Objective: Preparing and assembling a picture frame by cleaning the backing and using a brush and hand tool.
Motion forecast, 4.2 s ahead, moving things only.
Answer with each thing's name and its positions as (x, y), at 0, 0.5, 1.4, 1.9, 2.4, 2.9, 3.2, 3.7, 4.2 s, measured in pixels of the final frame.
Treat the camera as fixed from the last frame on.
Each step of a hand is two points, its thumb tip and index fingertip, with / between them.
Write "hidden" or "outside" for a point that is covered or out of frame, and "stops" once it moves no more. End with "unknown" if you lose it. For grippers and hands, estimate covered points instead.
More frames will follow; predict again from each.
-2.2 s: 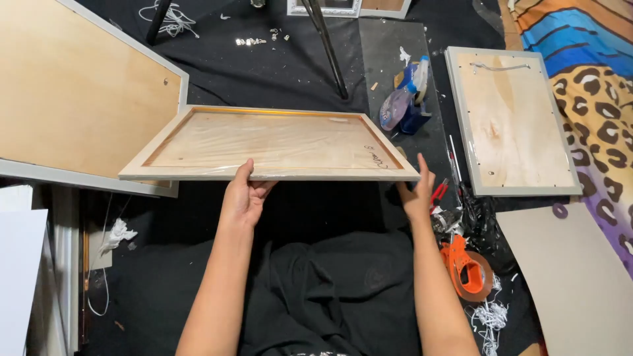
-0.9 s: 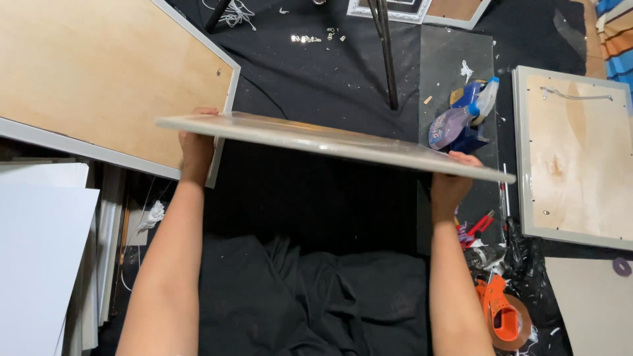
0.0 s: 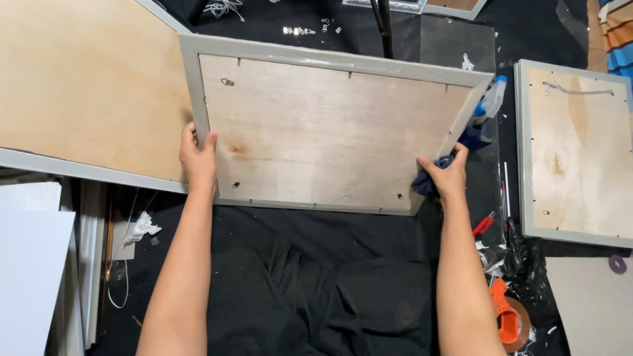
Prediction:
gray picture frame with plywood backing: (321, 133) (318, 152) (316, 165) stops
paintbrush with red-tipped handle: hidden (445, 195) (445, 195) (444, 194) (470, 183) (402, 194) (360, 229) (385, 205) (223, 202)
dark blue cloth: (429, 179) (408, 180) (400, 186) (432, 243) stops
left hand: (213, 132)/(199, 122) (221, 139)/(207, 133) (242, 162)/(220, 143) (311, 232)/(297, 192) (307, 233)/(299, 193) (305, 231)/(299, 191) (307, 232)/(300, 191) (220, 181)/(217, 180) (162, 197)/(186, 191)
right hand: (418, 154)/(452, 144) (400, 159)/(424, 157) (397, 170)/(413, 160) (458, 197)/(457, 195) (459, 198)/(471, 198) (412, 203)/(421, 200) (378, 213)/(379, 210) (370, 205)/(376, 204) (230, 184)/(236, 184)

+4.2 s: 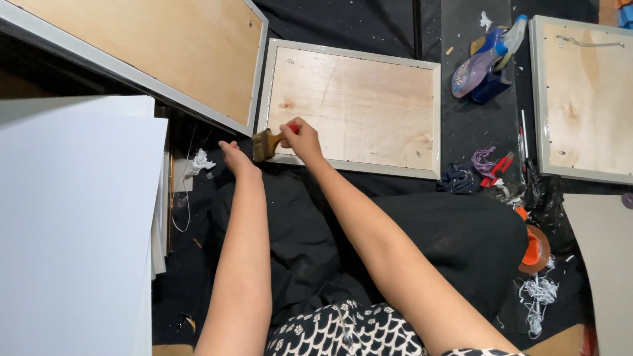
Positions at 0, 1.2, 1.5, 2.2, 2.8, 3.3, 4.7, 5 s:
paintbrush with red-tipped handle: (275, 139) (283, 109) (404, 121) (265, 86) (461, 97) (282, 65) (274, 37) (365, 69)
left hand: (218, 140)/(234, 140) (260, 123)/(247, 132) (292, 147)/(254, 131) stops
right hand: (280, 126)/(284, 128) (286, 97)/(290, 103) (419, 109)/(420, 114) (272, 75)/(275, 83) (466, 82)/(471, 87) (280, 54)/(286, 61) (278, 23)/(282, 32) (382, 56)/(382, 58)

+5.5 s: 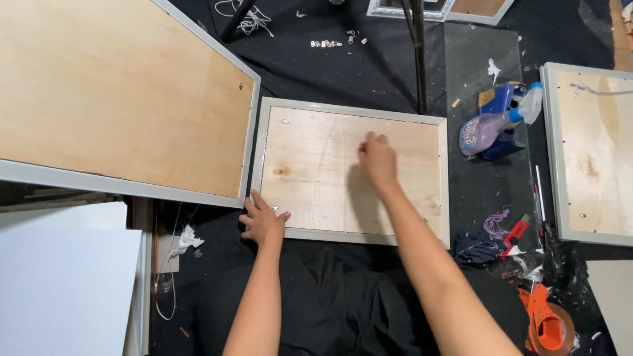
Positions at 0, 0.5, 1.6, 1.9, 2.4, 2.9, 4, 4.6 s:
paintbrush with red-tipped handle: (366, 148) (305, 157) (268, 186) (368, 199) (375, 223) (284, 215) (268, 174) (290, 124)
left hand: (288, 214)/(251, 193) (287, 214)/(251, 194) (235, 198)/(238, 199) (244, 196)/(246, 198) (240, 199)/(244, 198) (231, 203)/(237, 203) (247, 189)/(249, 191) (254, 187)/(253, 187)
right hand: (364, 149)/(369, 144) (315, 142)/(318, 144) (276, 171)/(278, 174) (377, 187)/(380, 188) (374, 225)/(378, 220) (293, 203)/(296, 202) (266, 155)/(270, 152) (285, 138)/(291, 132)

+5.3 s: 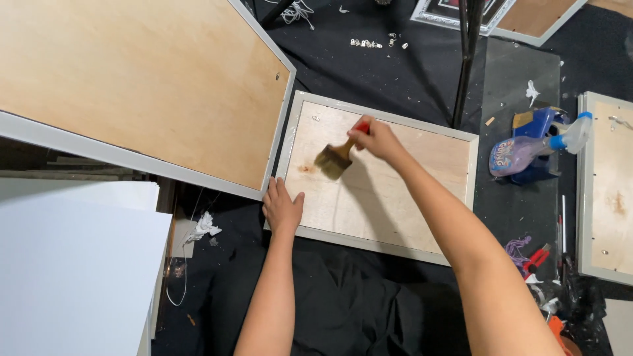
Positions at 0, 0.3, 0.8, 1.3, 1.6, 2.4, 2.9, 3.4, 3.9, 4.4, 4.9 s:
paintbrush with red-tipped handle: (341, 152) (364, 103) (366, 247) (402, 100) (399, 159) (437, 126) (433, 224) (458, 154) (467, 163) (464, 242) (477, 127)
left hand: (301, 193)/(280, 180) (304, 196)/(279, 178) (320, 208)/(293, 178) (325, 217)/(301, 179) (324, 218)/(301, 180) (361, 227)/(346, 184) stops
right hand: (348, 134)/(353, 132) (365, 107)/(373, 103) (369, 233)/(372, 233) (405, 106)/(411, 102) (400, 173)/(403, 163) (439, 120)/(446, 116) (440, 230)/(442, 221) (465, 147)/(470, 144) (465, 175)/(472, 168) (476, 239)/(474, 232) (478, 129)/(487, 125)

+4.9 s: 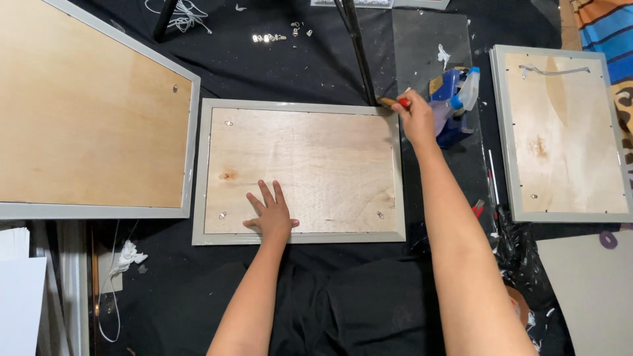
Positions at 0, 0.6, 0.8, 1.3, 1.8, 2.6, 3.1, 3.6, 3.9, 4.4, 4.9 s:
paintbrush with red-tipped handle: (390, 102) (411, 229) (413, 188) (399, 104) (396, 116) (403, 163) (408, 231) (401, 233) (355, 231) (227, 232) (366, 217)
left hand: (296, 224)/(273, 185) (295, 225)/(274, 186) (294, 225)/(274, 186) (296, 225)/(274, 186) (296, 225)/(274, 186) (295, 223)/(273, 184) (296, 222)/(273, 188) (223, 205)/(212, 198) (204, 208)/(197, 206) (192, 211)/(191, 209) (189, 209)/(191, 207)
right hand: (391, 104)/(398, 99) (415, 217)/(416, 213) (424, 173)/(423, 174) (408, 91)/(412, 94) (403, 94)/(409, 101) (411, 145)/(416, 152) (414, 209)/(419, 214) (397, 218)/(413, 221) (342, 216)/(357, 217) (212, 219)/(234, 217) (361, 199)/(376, 204)

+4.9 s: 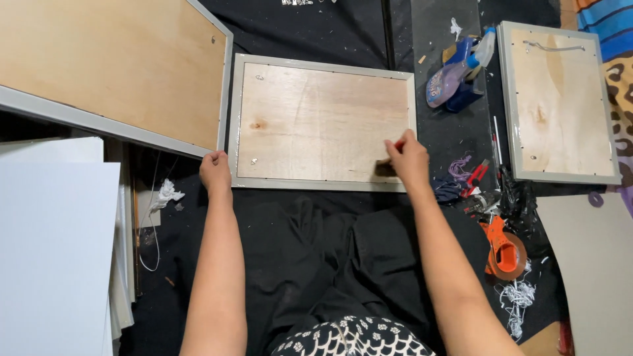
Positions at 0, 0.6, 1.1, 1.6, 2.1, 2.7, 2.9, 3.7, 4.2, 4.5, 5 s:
paintbrush with red-tipped handle: (390, 160) (303, 156) (250, 139) (256, 97) (259, 74) (258, 93) (262, 46) (368, 81) (382, 69) (300, 55) (301, 62)
left hand: (221, 154)/(222, 154) (221, 154)/(221, 152) (209, 150)/(213, 149) (214, 149)/(212, 144) (221, 147)/(217, 143) (271, 167)/(237, 137) stops
right hand: (385, 143)/(399, 148) (293, 158)/(306, 156) (269, 121)/(274, 116) (264, 83)/(269, 83) (267, 63)/(271, 61) (260, 63)/(261, 65) (273, 35)/(274, 34) (392, 73)/(402, 76) (384, 69)/(388, 65) (301, 57)/(304, 53) (317, 50)/(322, 48)

